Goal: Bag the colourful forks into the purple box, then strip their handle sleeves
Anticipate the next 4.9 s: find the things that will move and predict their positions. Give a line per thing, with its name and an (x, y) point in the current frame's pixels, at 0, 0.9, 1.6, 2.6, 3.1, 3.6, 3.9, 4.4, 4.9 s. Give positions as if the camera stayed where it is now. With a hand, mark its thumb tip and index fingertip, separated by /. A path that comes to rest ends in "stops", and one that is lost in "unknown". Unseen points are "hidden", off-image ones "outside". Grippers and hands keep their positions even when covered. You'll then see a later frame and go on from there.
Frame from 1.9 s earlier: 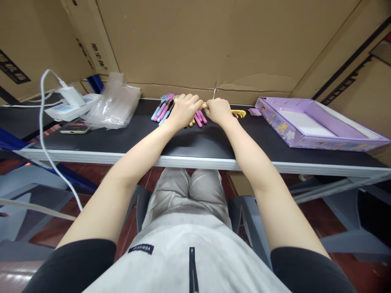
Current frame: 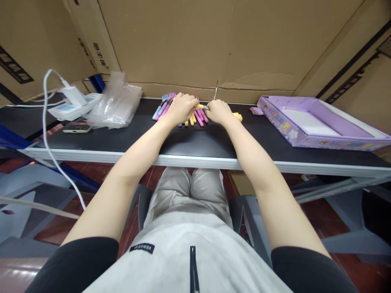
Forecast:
yellow hand-shaped fork: (221, 112) (222, 108) (220, 114) (219, 109) (215, 110) (217, 103) (216, 110) (219, 116) (223, 109)
yellow handle sleeve: (193, 105) (193, 113) (196, 108) (190, 113) (187, 111) (186, 109) (187, 111) (195, 109) (192, 109)
left hand: (195, 107)/(196, 110) (205, 112)/(195, 120) (197, 109)/(201, 112) (202, 115)/(191, 119) (194, 112)/(192, 116) (199, 109)/(191, 115) (196, 112)/(192, 115) (197, 110)/(199, 113) (200, 111)/(195, 116)
right hand: (207, 109)/(206, 113) (206, 110)/(205, 112) (207, 114)/(206, 118) (203, 111)/(203, 113) (198, 111)/(197, 113) (199, 105)/(196, 109) (200, 111)/(198, 112) (204, 114)/(204, 118) (204, 107)/(204, 109)

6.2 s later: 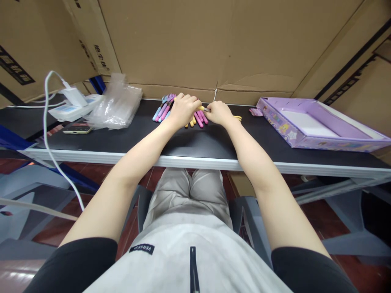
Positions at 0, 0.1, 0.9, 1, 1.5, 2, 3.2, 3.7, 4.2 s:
yellow hand-shaped fork: (221, 113) (221, 114) (227, 105) (226, 104) (223, 111) (226, 104) (222, 112) (224, 107) (223, 106)
left hand: (194, 108)/(199, 110) (194, 108)/(199, 111) (207, 112)/(198, 119) (207, 112)/(195, 122) (200, 110)/(197, 114) (208, 110)/(197, 116) (200, 109)/(197, 111) (201, 110)/(194, 115) (202, 113)/(192, 116)
right hand: (205, 111)/(205, 115) (205, 112)/(205, 115) (207, 103)/(208, 105) (205, 103)/(207, 105) (207, 108)/(208, 110) (208, 104)/(208, 105) (207, 110)/(207, 113) (208, 105)/(208, 108) (207, 105)/(207, 107)

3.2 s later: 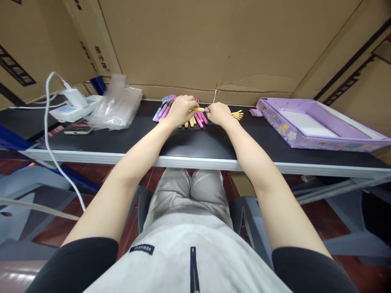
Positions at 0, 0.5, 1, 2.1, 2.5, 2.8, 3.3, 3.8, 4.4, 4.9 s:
yellow hand-shaped fork: (222, 112) (224, 107) (223, 107) (225, 108) (226, 105) (225, 106) (225, 105) (224, 114) (224, 110) (222, 107)
left hand: (200, 109)/(197, 112) (201, 110)/(194, 115) (202, 114)/(192, 116) (201, 110)/(198, 112) (205, 110)/(197, 115) (207, 111)/(196, 118) (204, 113)/(193, 120) (199, 114)/(194, 114) (201, 114)/(193, 115) (205, 118)/(190, 122)
right hand: (207, 110)/(207, 114) (209, 105)/(208, 108) (207, 105)/(207, 107) (208, 108)/(207, 109) (207, 104)/(208, 105) (207, 103)/(207, 106) (207, 105)/(207, 106) (205, 113)/(205, 114) (206, 112)/(205, 112) (204, 111)/(203, 111)

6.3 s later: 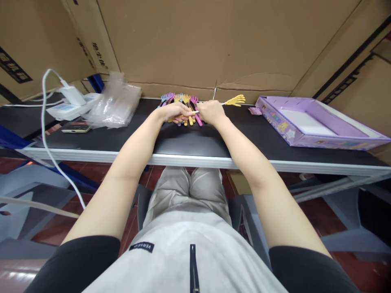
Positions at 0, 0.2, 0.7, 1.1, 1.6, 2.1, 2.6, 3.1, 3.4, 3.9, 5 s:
yellow hand-shaped fork: (219, 107) (219, 106) (221, 111) (223, 104) (222, 107) (219, 110) (221, 104) (218, 103) (220, 106) (223, 103) (222, 98)
yellow handle sleeve: (186, 115) (186, 114) (192, 110) (193, 110) (192, 109) (191, 108) (189, 109) (186, 111) (190, 107) (192, 107) (188, 108)
left hand: (201, 117)/(190, 119) (201, 115)/(190, 121) (199, 111)/(194, 117) (203, 110)/(193, 116) (200, 109)/(193, 114) (196, 109)/(192, 111) (203, 110)/(191, 113) (199, 112)/(186, 112) (194, 106)/(191, 111) (198, 108)/(193, 114) (201, 106)/(189, 114)
right hand: (199, 108)/(200, 109) (199, 108)/(198, 108) (205, 110)/(205, 112) (206, 105)/(205, 106) (204, 108)/(205, 108) (202, 110)/(203, 111) (202, 109)/(203, 108) (200, 109)/(200, 107) (204, 108)/(205, 108) (205, 107)/(207, 106) (202, 104)/(204, 102)

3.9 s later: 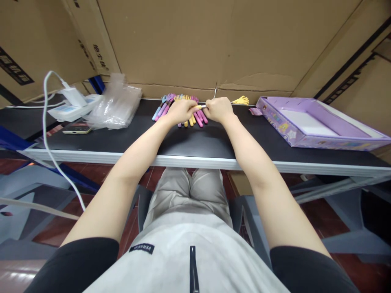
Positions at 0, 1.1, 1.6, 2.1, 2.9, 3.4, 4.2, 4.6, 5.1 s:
yellow hand-shaped fork: (223, 104) (222, 99) (221, 101) (223, 105) (224, 104) (220, 104) (218, 108) (217, 107) (215, 104)
yellow handle sleeve: (192, 108) (188, 109) (187, 109) (192, 105) (190, 105) (185, 113) (183, 112) (181, 108) (178, 112)
left hand: (199, 109)/(193, 114) (201, 107)/(189, 115) (199, 108)/(188, 115) (195, 111)/(197, 108) (195, 109)/(194, 109) (198, 115)/(190, 118) (194, 114)/(186, 118) (190, 108)/(185, 112) (194, 108)/(181, 116)
right hand: (205, 107)/(208, 107) (203, 105)/(204, 103) (203, 106)/(204, 105) (207, 106)/(208, 107) (206, 107)/(208, 105) (201, 109)/(202, 108) (199, 112)/(201, 110) (197, 109)/(199, 110) (194, 109)/(196, 110)

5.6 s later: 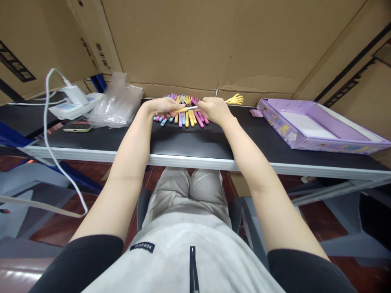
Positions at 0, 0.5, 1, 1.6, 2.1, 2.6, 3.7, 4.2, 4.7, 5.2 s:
yellow hand-shaped fork: (215, 103) (217, 102) (217, 102) (223, 110) (228, 105) (247, 111) (235, 113) (231, 111) (224, 113) (224, 112)
yellow handle sleeve: (178, 112) (180, 112) (181, 110) (189, 108) (190, 106) (152, 102) hidden (143, 111) stops
left hand: (193, 106)/(177, 114) (195, 106)/(178, 113) (195, 107)/(179, 113) (194, 110)/(190, 110) (199, 108)/(189, 111) (160, 104)/(159, 107) (165, 111)/(154, 108) (163, 114)/(157, 106) (157, 117)/(156, 107) (157, 116)/(155, 108)
right hand: (197, 108)/(198, 110) (201, 106)/(199, 109) (202, 105)/(200, 108) (206, 111)/(206, 113) (207, 107)/(208, 108) (229, 106)/(231, 107) (215, 111)/(217, 107) (217, 110)/(214, 110) (215, 115)/(211, 113) (226, 120)/(218, 118)

